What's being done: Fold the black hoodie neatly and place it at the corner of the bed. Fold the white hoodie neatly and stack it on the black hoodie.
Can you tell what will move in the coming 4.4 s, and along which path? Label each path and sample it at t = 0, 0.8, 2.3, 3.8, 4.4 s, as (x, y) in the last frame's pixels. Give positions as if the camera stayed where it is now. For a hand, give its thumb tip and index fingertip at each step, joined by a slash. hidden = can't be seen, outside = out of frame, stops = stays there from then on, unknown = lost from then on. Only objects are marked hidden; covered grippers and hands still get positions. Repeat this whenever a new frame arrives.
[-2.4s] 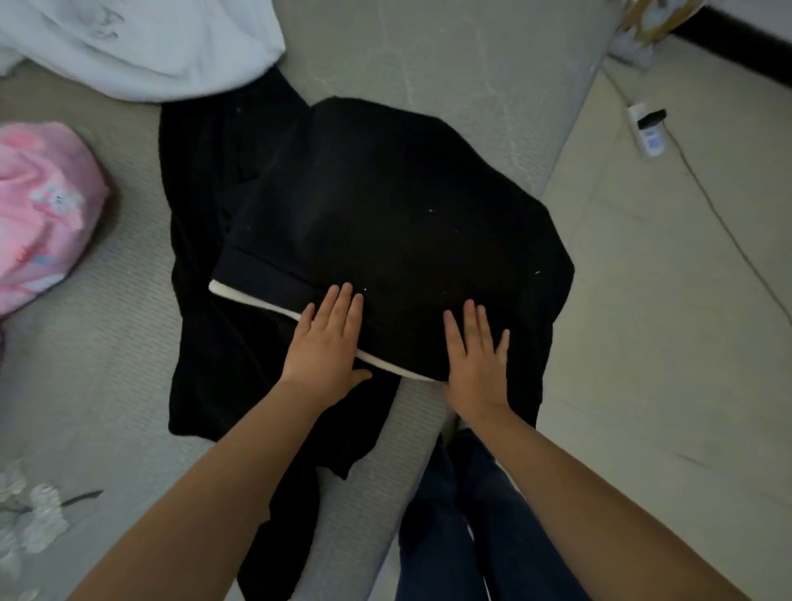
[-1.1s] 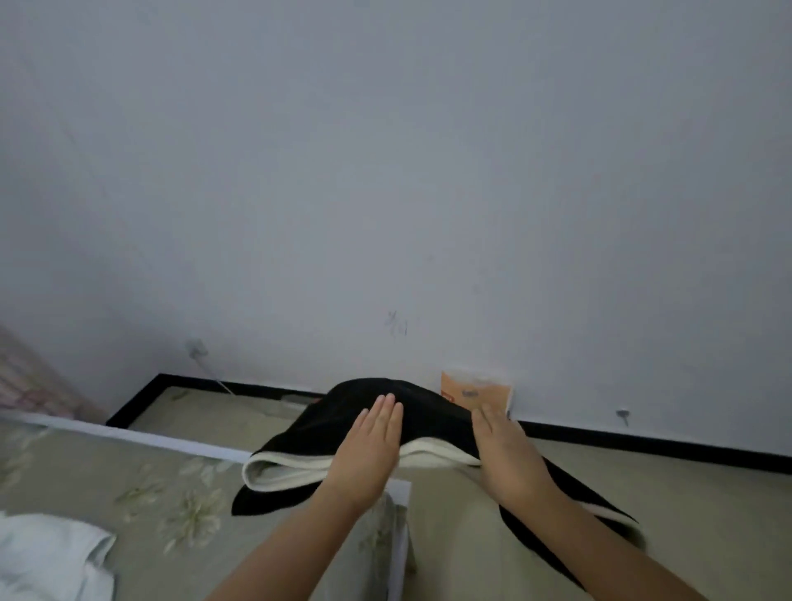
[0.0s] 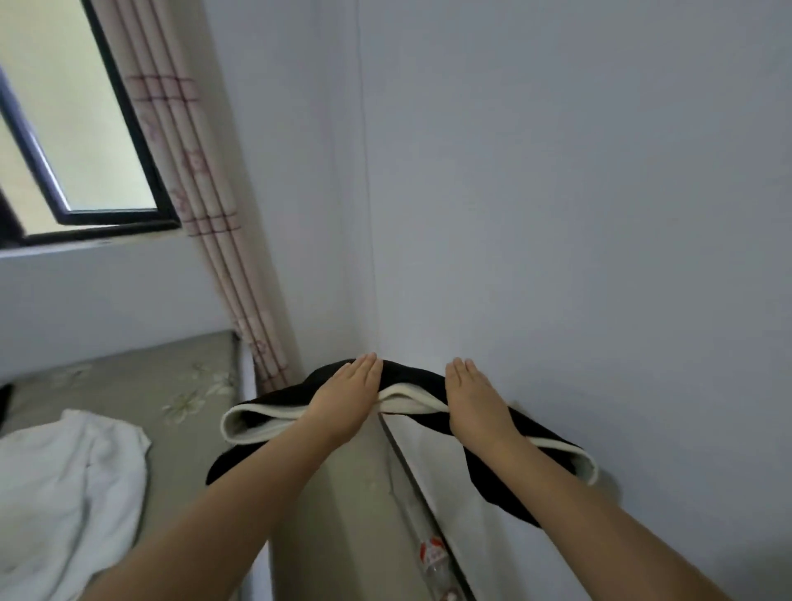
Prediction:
black hoodie with cream hem: (411, 387) (254, 312) (154, 356) (146, 359) (146, 359)
white printed sweatshirt: (64, 502) (64, 502) (64, 502) (53, 507) (121, 454)
left hand: (361, 390)/(379, 347) (222, 298)/(227, 277) (153, 377)/(142, 365) (118, 471)/(126, 478) (183, 425)/(190, 430)
right hand: (457, 396)/(451, 350) (276, 294)/(265, 273) (189, 374)/(180, 358) (130, 420)/(133, 428) (187, 379)/(196, 379)

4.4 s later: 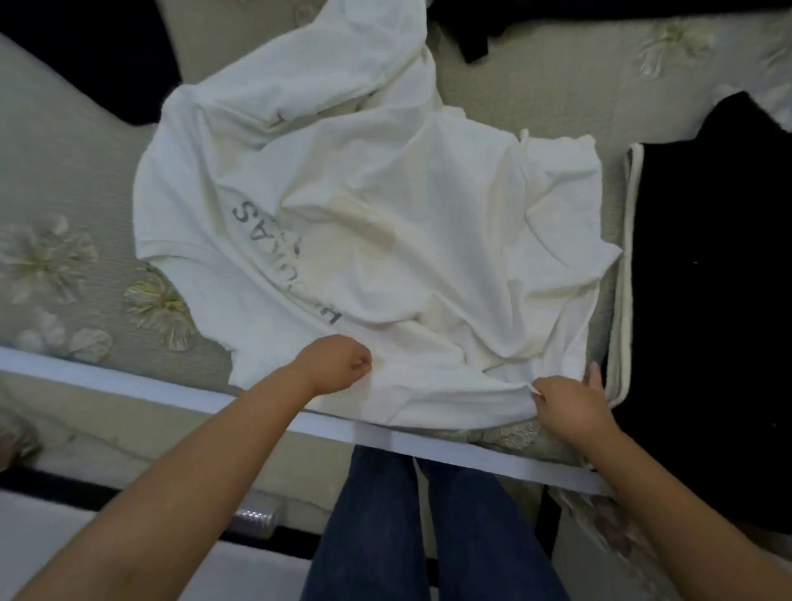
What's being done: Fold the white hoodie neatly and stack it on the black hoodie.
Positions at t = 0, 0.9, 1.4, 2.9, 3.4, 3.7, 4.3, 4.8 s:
white printed sweatshirt: (377, 248) (406, 252) (313, 290) (321, 156) outside outside outside outside
left hand: (368, 359)/(365, 364) (260, 392)/(267, 380) (86, 431)/(93, 435) unknown
right hand: (533, 386)/(529, 400) (364, 397)/(360, 396) (144, 294)/(156, 285) unknown

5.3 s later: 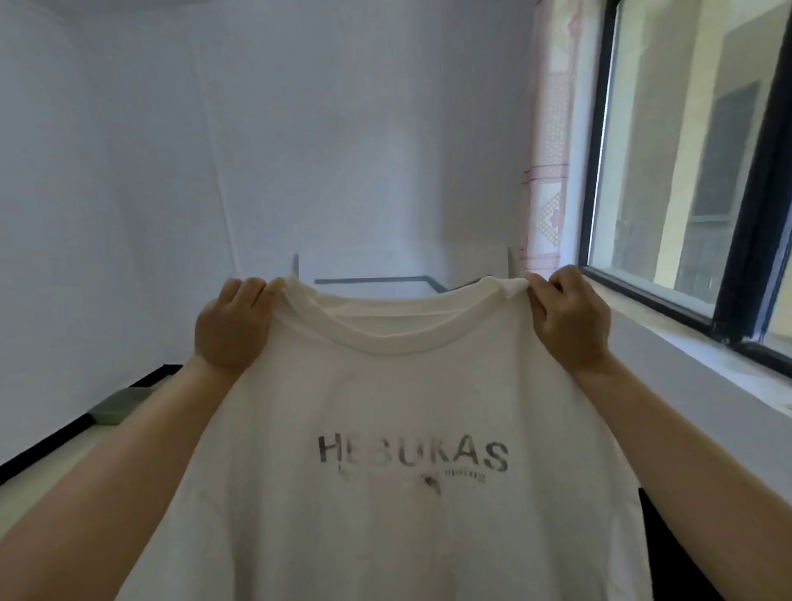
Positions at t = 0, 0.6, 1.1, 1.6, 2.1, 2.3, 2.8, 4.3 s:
white printed sweatshirt: (408, 496) (363, 538) outside outside (393, 528) (391, 534) (398, 577) (394, 592)
left hand: (255, 299)/(267, 284) (289, 426)/(293, 426) (341, 510)/(340, 513) (378, 530)/(374, 534) (339, 450)/(332, 455) (338, 452)/(335, 437) outside outside
right hand: (538, 283)/(532, 283) (452, 429)/(451, 428) (473, 499)/(476, 499) (510, 558)/(520, 569) (453, 437)/(452, 436) (443, 440)/(445, 428) outside outside

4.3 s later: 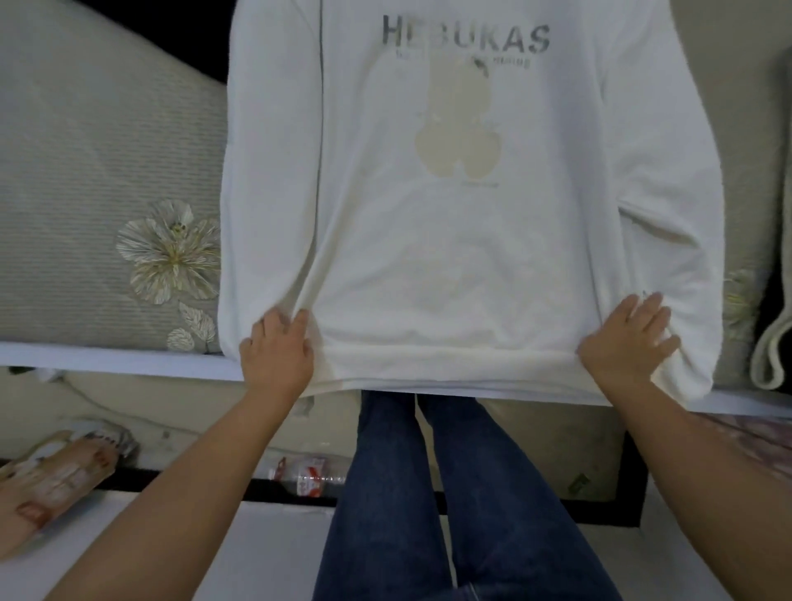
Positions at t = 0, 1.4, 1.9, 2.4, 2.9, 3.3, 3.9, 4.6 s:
white printed sweatshirt: (464, 174) (453, 143) (477, 148) (454, 141) (461, 144) (440, 117) (439, 137) (430, 98)
left hand: (301, 340)/(294, 305) (410, 92)/(424, 85) (277, 55)/outside (295, 6)/(297, 9) outside/(245, 13) outside outside outside
right hand: (599, 336)/(637, 299) (545, 198)/(547, 192) (436, 160)/(467, 113) (560, 96)/(587, 86) (549, 133)/(536, 146) outside (585, 20)/(585, 39) outside

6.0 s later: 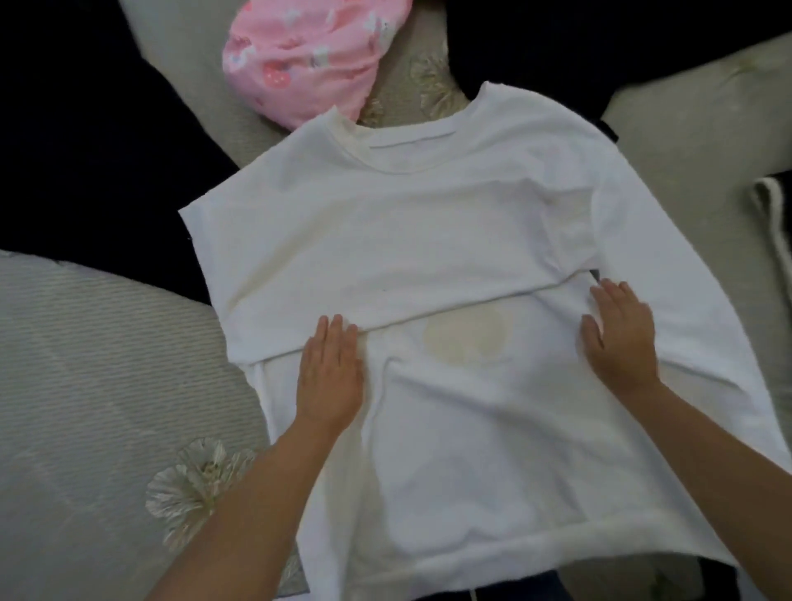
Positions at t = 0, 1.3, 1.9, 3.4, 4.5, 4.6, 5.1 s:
white printed sweatshirt: (464, 335) (491, 352) (442, 332) (451, 323) (447, 313) (446, 315) (425, 305)
left hand: (345, 381)/(343, 344) (328, 365)/(289, 338) (325, 280)/(275, 268) (292, 264)/(284, 282) (239, 302)/(218, 300) (261, 295)/(236, 272) (504, 203)/(495, 172)
right hand: (586, 317)/(594, 302) (521, 272)/(489, 244) (586, 287)/(559, 258) (512, 183)/(519, 173) (531, 232)/(543, 215) (531, 231)/(555, 226) (609, 299)/(612, 266)

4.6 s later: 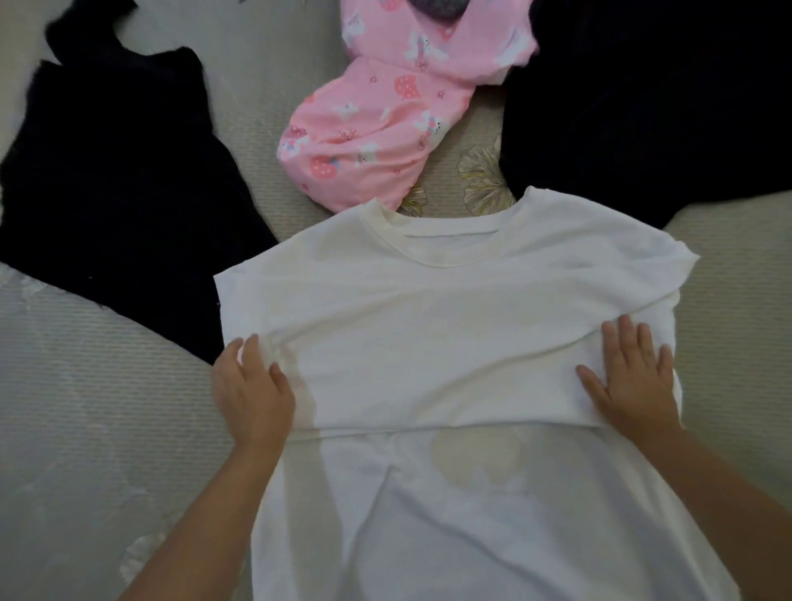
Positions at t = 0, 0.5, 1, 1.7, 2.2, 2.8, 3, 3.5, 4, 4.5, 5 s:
white printed sweatshirt: (460, 421) (448, 407) (572, 408) (541, 437) (503, 465) (472, 487) (472, 496) (463, 496) (467, 535) outside outside
left hand: (271, 377)/(251, 350) (538, 320)/(533, 283) (697, 242)/(686, 253) (587, 420)/(539, 385) outside outside outside outside outside outside outside
right hand: (565, 360)/(596, 345) (652, 443)/(659, 405) (696, 426)/(666, 429) (683, 507)/(714, 486) outside outside outside outside outside outside outside

